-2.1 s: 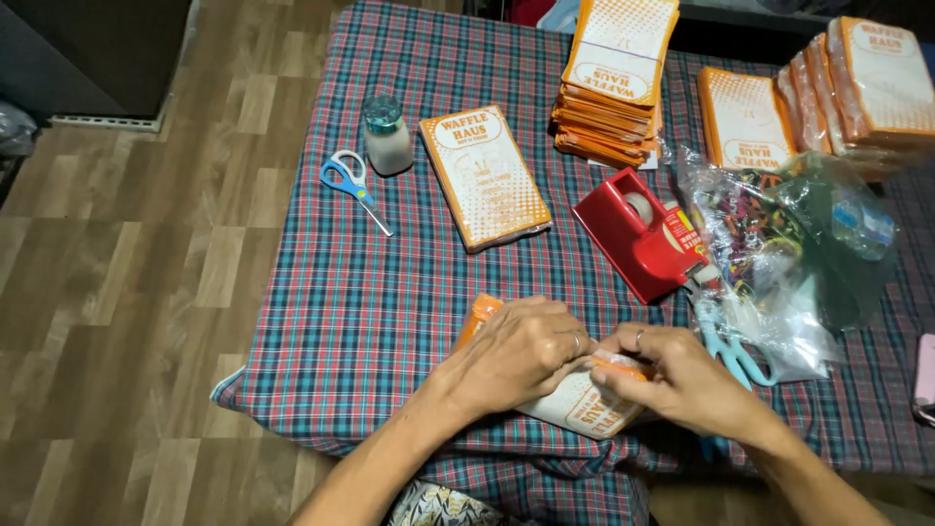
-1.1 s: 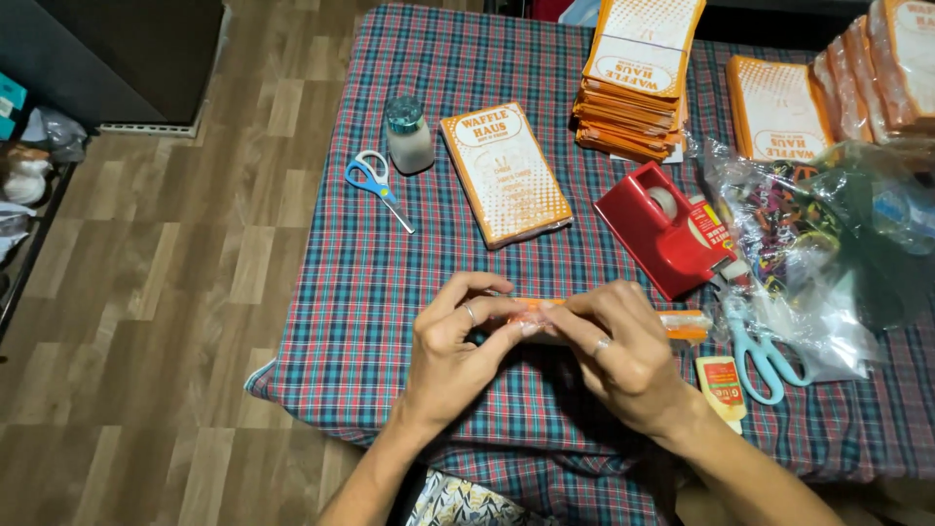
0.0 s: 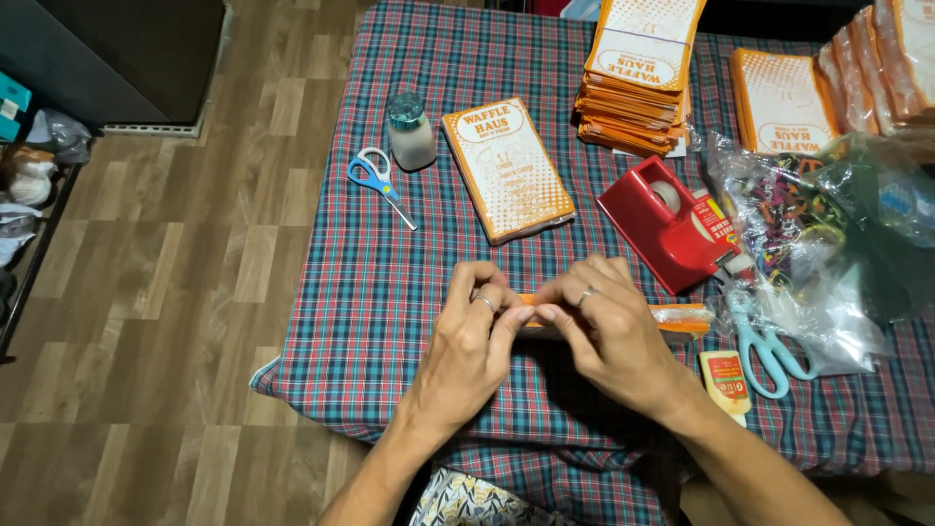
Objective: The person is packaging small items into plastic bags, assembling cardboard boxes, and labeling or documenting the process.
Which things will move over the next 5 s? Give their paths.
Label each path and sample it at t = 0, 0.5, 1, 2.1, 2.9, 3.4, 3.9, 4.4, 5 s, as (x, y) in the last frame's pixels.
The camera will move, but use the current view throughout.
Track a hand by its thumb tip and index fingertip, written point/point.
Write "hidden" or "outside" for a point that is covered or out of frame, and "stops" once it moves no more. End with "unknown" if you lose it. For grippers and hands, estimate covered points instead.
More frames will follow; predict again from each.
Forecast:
plastic-wrapped pack of orange and white waffle bags: (611, 320) (609, 318) (587, 314) (608, 314) (601, 317) (558, 316) (537, 318) (539, 322) (545, 324)
left hand: (528, 303)/(521, 313) (523, 300)/(522, 285) (517, 298)/(522, 290) (521, 294)/(522, 289) (515, 299)/(519, 298) (513, 269)/(518, 270) (504, 276)/(517, 264) (509, 285)/(519, 280) (517, 294)/(523, 278)
right hand: (539, 304)/(535, 308) (533, 300)/(538, 307) (577, 254)/(579, 267) (741, 275)/(739, 284) (765, 270)/(764, 266) (561, 312)/(537, 302) (529, 303)/(511, 276) (551, 298)/(526, 294) (562, 304)/(505, 285)

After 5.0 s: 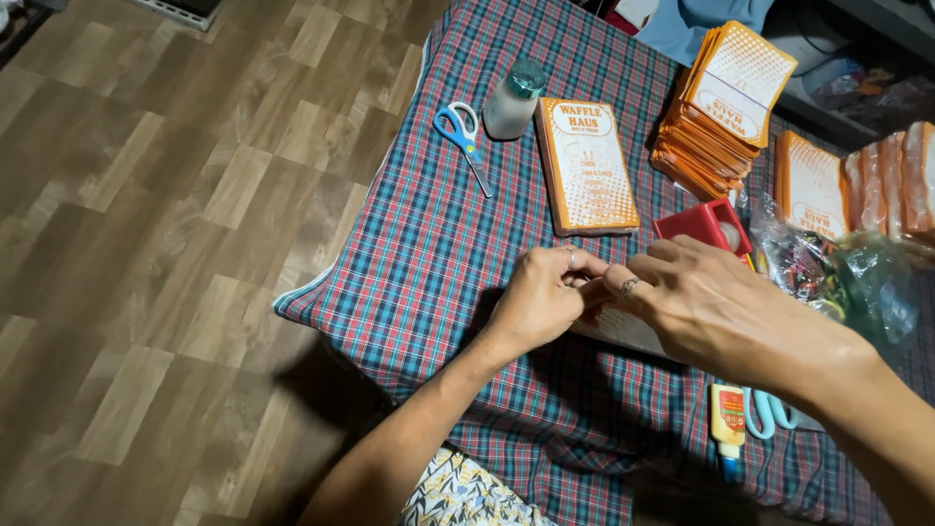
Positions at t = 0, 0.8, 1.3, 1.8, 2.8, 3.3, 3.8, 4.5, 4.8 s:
plastic-wrapped pack of orange and white waffle bags: (631, 320) (667, 333) (677, 327) (687, 332) (620, 339) (603, 340) (596, 373) (608, 382) (618, 386)
left hand: (607, 286)/(616, 272) (617, 296)/(616, 293) (618, 312)/(634, 270) (633, 311)/(632, 287) (608, 331)/(607, 270) (629, 354)/(631, 303) (628, 382)/(612, 328) (651, 406)/(634, 346) (683, 365)/(648, 349)
right hand: (655, 305)/(604, 274) (650, 293)/(611, 275) (619, 288)/(608, 288) (672, 313)/(667, 290) (611, 396)/(656, 293) (649, 389)/(673, 319) (648, 332)/(639, 326) (641, 368)/(656, 348) (664, 371)/(661, 351)

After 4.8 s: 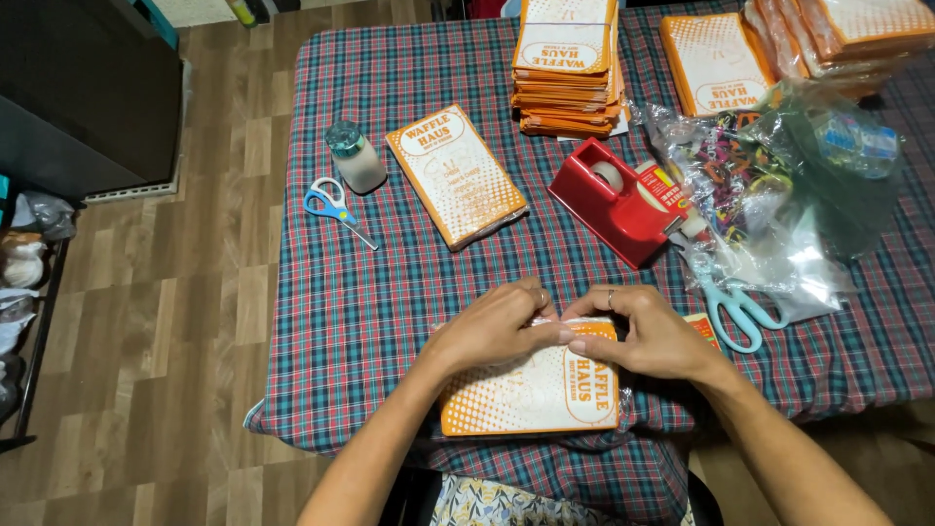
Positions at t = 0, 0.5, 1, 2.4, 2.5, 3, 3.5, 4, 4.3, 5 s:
plastic-wrapped pack of orange and white waffle bags: (527, 378) (530, 376) (533, 376) (606, 311) (608, 311) (601, 314) stops
left hand: (574, 335)/(548, 329) (557, 359)/(546, 325) (554, 326)/(544, 331) (566, 310)/(551, 274) (566, 306)/(552, 279) (560, 311)/(527, 263) (597, 305)/(588, 286) (609, 305)/(589, 278) (605, 293)/(586, 292) (596, 293)/(582, 302)
right hand: (568, 345)/(564, 324) (567, 333)/(566, 321) (570, 330)/(568, 322) (630, 319)/(632, 257) (642, 299)/(642, 262) (611, 277)/(600, 259) (638, 295)/(605, 256) (615, 276)/(635, 290) (616, 269)/(620, 287) (606, 282)/(626, 296)

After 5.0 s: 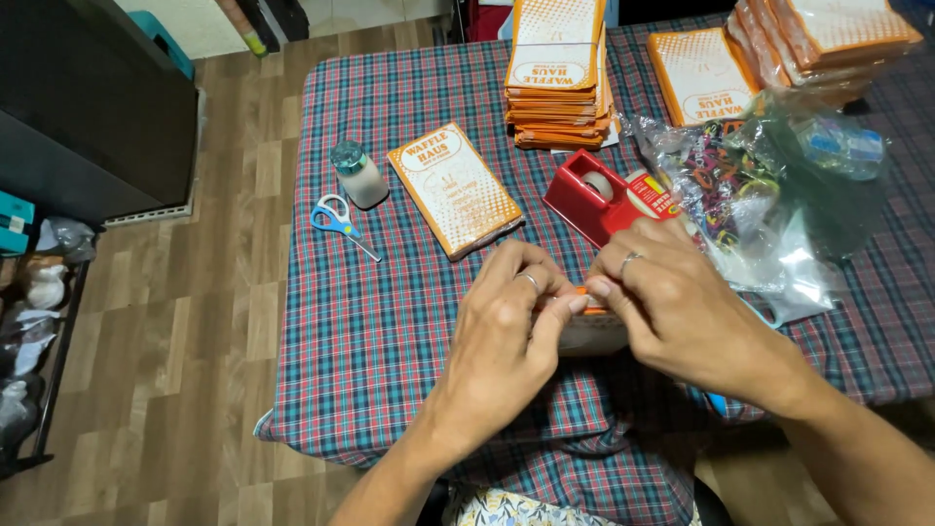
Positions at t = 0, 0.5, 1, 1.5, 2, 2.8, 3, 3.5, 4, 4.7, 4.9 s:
plastic-wrapped pack of orange and white waffle bags: (589, 317) (593, 313) (586, 312) (591, 308) (586, 308) (609, 305) (603, 302) (609, 315) (608, 310) (606, 299) (613, 297)
left hand: (577, 292)/(564, 301) (579, 291)/(570, 273) (570, 281)/(571, 283) (572, 276)/(569, 270) (571, 273)/(571, 267) (587, 302)/(590, 287) (589, 301)/(590, 286) (605, 302)/(593, 307) (591, 295)/(584, 303) (586, 276)/(582, 266) (595, 297)/(593, 279)
right hand: (590, 283)/(609, 295) (603, 294)/(612, 292) (607, 275)/(623, 273) (638, 276)/(630, 268) (620, 304)/(601, 275) (628, 289)/(626, 260) (618, 290)/(613, 275) (635, 294)/(644, 306) (639, 304)/(635, 297) (635, 275)/(629, 265) (635, 273)/(628, 262)

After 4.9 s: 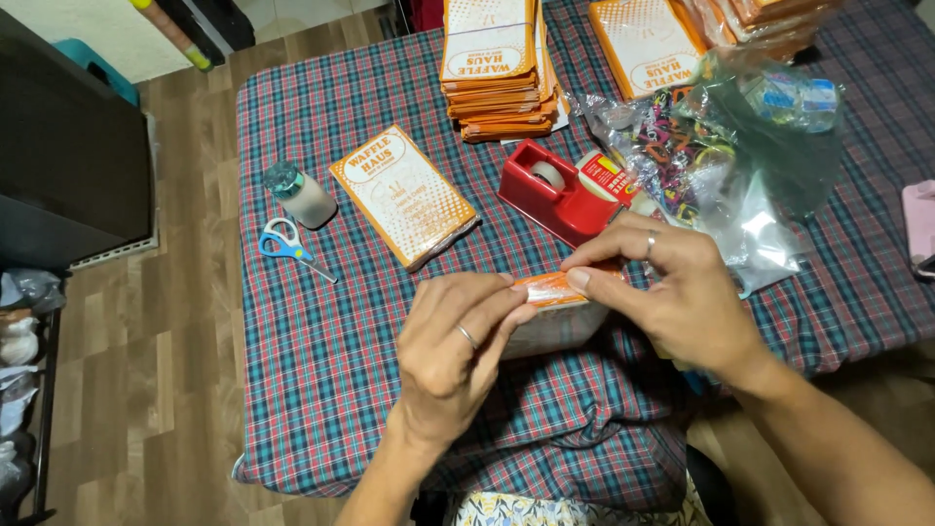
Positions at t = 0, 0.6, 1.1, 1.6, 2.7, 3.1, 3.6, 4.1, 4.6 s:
plastic-wrapped pack of orange and white waffle bags: (552, 307) (549, 313) (568, 312) (572, 312) (569, 311) (539, 329) (504, 336) (513, 337) (529, 349)
left hand: (529, 312)/(524, 294) (527, 317)/(524, 303) (538, 318)/(538, 306) (542, 329)/(538, 315) (538, 325)/(537, 313) (520, 338)/(513, 323) (466, 355)/(493, 304) (498, 339)/(488, 333) (504, 374)/(486, 349)
right hand: (576, 276)/(567, 264) (580, 324)/(556, 298) (672, 184)/(667, 188) (600, 204)/(601, 207) (635, 215)/(639, 212) (668, 200)/(672, 191) (571, 323)/(530, 314) (548, 307)/(525, 302) (510, 329)/(505, 315)

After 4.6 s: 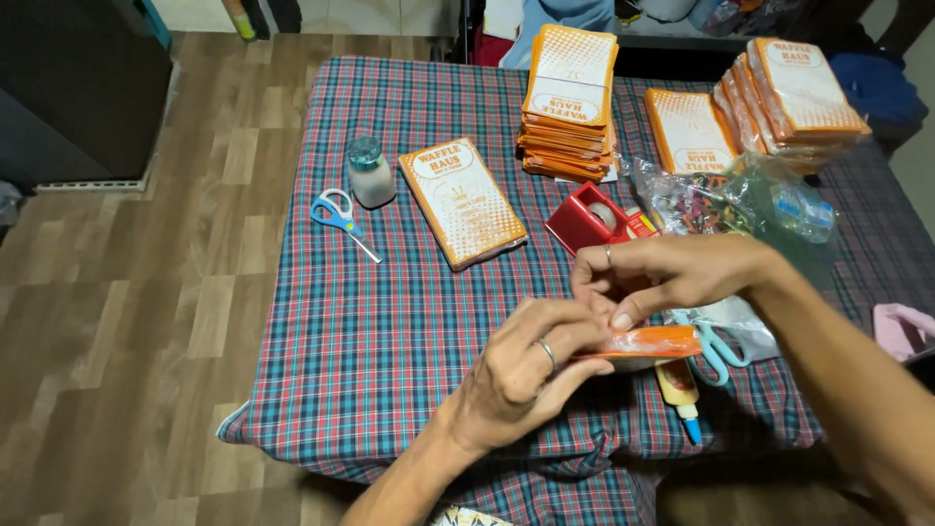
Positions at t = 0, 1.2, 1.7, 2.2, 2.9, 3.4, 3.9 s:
plastic-wrapped pack of orange and white waffle bags: (631, 348) (684, 322) (697, 328) (696, 322) (688, 320) (658, 328) (638, 322)
left hand: (612, 363)/(604, 336) (682, 325)/(686, 303) (678, 323)/(704, 298) (674, 320)/(701, 292) (673, 317)/(694, 289) (655, 307)/(660, 293) (636, 311)/(653, 288)
right hand: (608, 330)/(596, 318) (691, 251)/(684, 249) (649, 252)/(654, 263) (680, 280)/(680, 287) (715, 257)/(721, 256) (692, 319)/(668, 302) (673, 299)/(662, 290)

